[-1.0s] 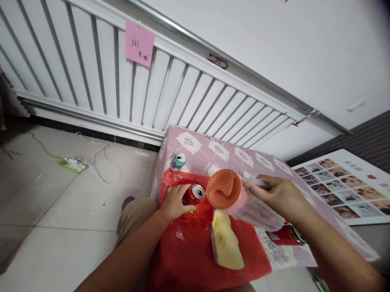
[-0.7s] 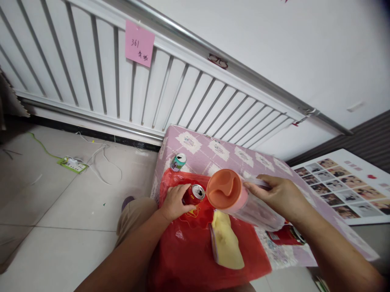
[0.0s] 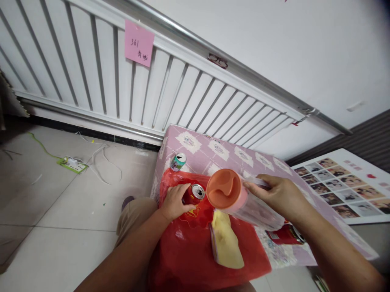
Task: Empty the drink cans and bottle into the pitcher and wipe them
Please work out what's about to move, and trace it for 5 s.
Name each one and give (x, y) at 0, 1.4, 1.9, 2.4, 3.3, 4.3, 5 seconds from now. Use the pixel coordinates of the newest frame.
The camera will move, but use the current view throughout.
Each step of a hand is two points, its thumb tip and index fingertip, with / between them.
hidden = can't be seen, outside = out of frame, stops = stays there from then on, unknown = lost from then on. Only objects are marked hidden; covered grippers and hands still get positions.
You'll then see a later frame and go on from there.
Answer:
clear pitcher with orange lid: (243, 200) (240, 197) (234, 182) (229, 171) (229, 175) stops
right hand: (244, 182)/(253, 189) (256, 181)/(258, 190) unknown

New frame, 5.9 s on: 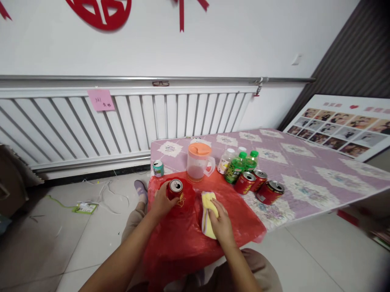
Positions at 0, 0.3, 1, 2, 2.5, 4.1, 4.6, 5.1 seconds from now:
red drink can: (174, 191) (178, 192) (176, 191) (176, 191) (176, 191) (174, 191) (174, 186) (180, 185)
yellow cloth: (210, 214) (221, 207) (189, 191) (186, 204) (192, 198) (186, 212) (186, 196) (196, 206)
left hand: (176, 197)/(172, 182) (179, 199)/(174, 184) (178, 201)/(173, 182) (178, 200)/(173, 182) (179, 200)/(174, 182) (176, 199)/(172, 181) (181, 194)/(178, 178) (183, 190)/(175, 173)
right hand: (210, 209)/(209, 201) (224, 198)/(225, 191) (189, 182)/(183, 177) (183, 192)/(179, 191) (186, 188)/(182, 187) (186, 199)/(183, 193) (188, 187)/(188, 175) (200, 191)/(196, 188)

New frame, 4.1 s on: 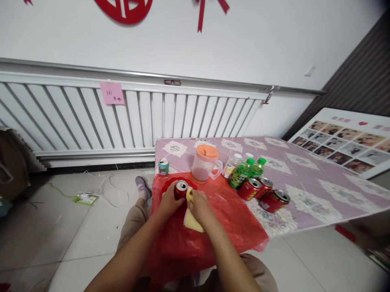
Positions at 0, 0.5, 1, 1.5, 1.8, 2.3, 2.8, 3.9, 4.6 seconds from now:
red drink can: (180, 191) (182, 186) (189, 186) (194, 190) (193, 190) (191, 189) (189, 188) (195, 197) (190, 189)
yellow cloth: (193, 213) (195, 197) (205, 209) (210, 219) (208, 218) (201, 208) (200, 215) (210, 211) (203, 213)
left hand: (182, 199)/(179, 181) (189, 195)/(186, 178) (192, 191)/(184, 174) (194, 197)/(191, 176) (192, 198)/(191, 178) (195, 198)/(190, 180) (194, 194)/(187, 177) (199, 209)/(195, 189) (195, 198)/(186, 183)
right hand: (192, 200)/(189, 193) (197, 189)/(197, 176) (209, 194)/(204, 190) (208, 197)/(198, 197) (207, 197)/(198, 195) (203, 200)/(208, 186) (203, 201)/(204, 194) (211, 198)/(212, 189) (203, 202)/(208, 191)

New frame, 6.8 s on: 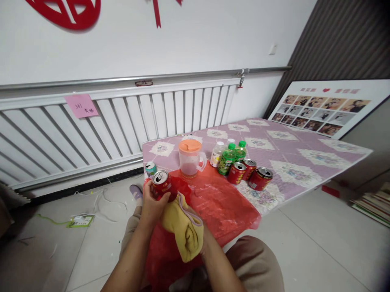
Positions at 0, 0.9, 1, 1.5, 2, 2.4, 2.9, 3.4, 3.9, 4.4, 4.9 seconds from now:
red drink can: (162, 185) (179, 193) (183, 193) (197, 197) (215, 200) (213, 201) (216, 204) (253, 192) (255, 187) (251, 187) (251, 185)
yellow cloth: (184, 227) (207, 216) (207, 216) (211, 220) stops
left hand: (168, 191)/(156, 180) (183, 200)/(172, 188) (187, 201)/(176, 188) (204, 207)/(190, 187) (209, 211)/(202, 193) (215, 217)/(204, 198) (211, 222)/(203, 201) (200, 233)/(202, 229) stops
right hand: (185, 203)/(175, 209) (206, 210)/(206, 196) (206, 208)/(207, 192) (200, 212)/(203, 191) (214, 208)/(217, 190) (215, 213)/(215, 193) (208, 213)/(219, 196) (245, 196)/(255, 192) (248, 190)/(261, 187) (245, 191)/(255, 186) (246, 190)/(257, 187)

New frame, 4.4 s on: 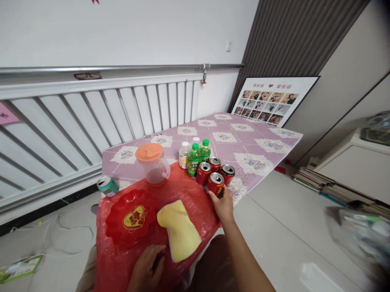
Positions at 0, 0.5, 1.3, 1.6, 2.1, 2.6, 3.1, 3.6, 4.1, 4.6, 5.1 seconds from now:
yellow cloth: (180, 230) (180, 230) (180, 230) (180, 230) (180, 230) (176, 221) (177, 220) (181, 220) stops
left hand: (162, 255)/(165, 249) (161, 254)/(165, 248) (162, 254)/(166, 248) (161, 253)/(166, 247) (160, 254)/(167, 249) (159, 256)/(166, 250) (124, 273)/(131, 259) outside/(133, 272) outside/(129, 281) (102, 277)/(108, 265) (102, 194)/(94, 186)
right hand: (210, 190)/(220, 183) (211, 190)/(222, 183) (212, 191)/(223, 184) (217, 194)/(225, 189) (183, 221)/(180, 217) (170, 230)/(166, 222) (169, 229)/(168, 221) (181, 215)/(181, 211) (185, 208)/(188, 205) (158, 226)/(157, 226) (158, 224)/(158, 225)

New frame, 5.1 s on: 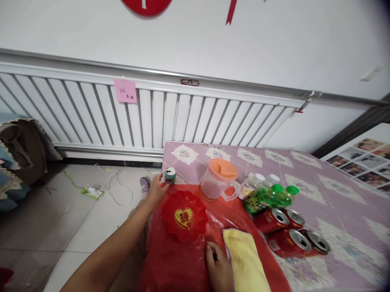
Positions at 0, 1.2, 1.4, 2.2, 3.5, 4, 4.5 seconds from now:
clear pitcher with orange lid: (218, 179) (218, 179) (218, 179) (218, 179) (216, 179) (219, 170) (230, 197)
teal drink can: (169, 176) (185, 208) (185, 210) (185, 213) stops
left hand: (167, 184)/(163, 174) (190, 213)/(187, 190) (190, 217)/(187, 198) (186, 223)/(187, 197) (186, 221)/(191, 199) stops
right hand: (208, 246)/(205, 245) (207, 247)/(203, 247) (207, 247)/(203, 248) (207, 248)/(203, 248) (235, 183)/(229, 188) (240, 167)/(235, 175) (262, 186)/(262, 201)

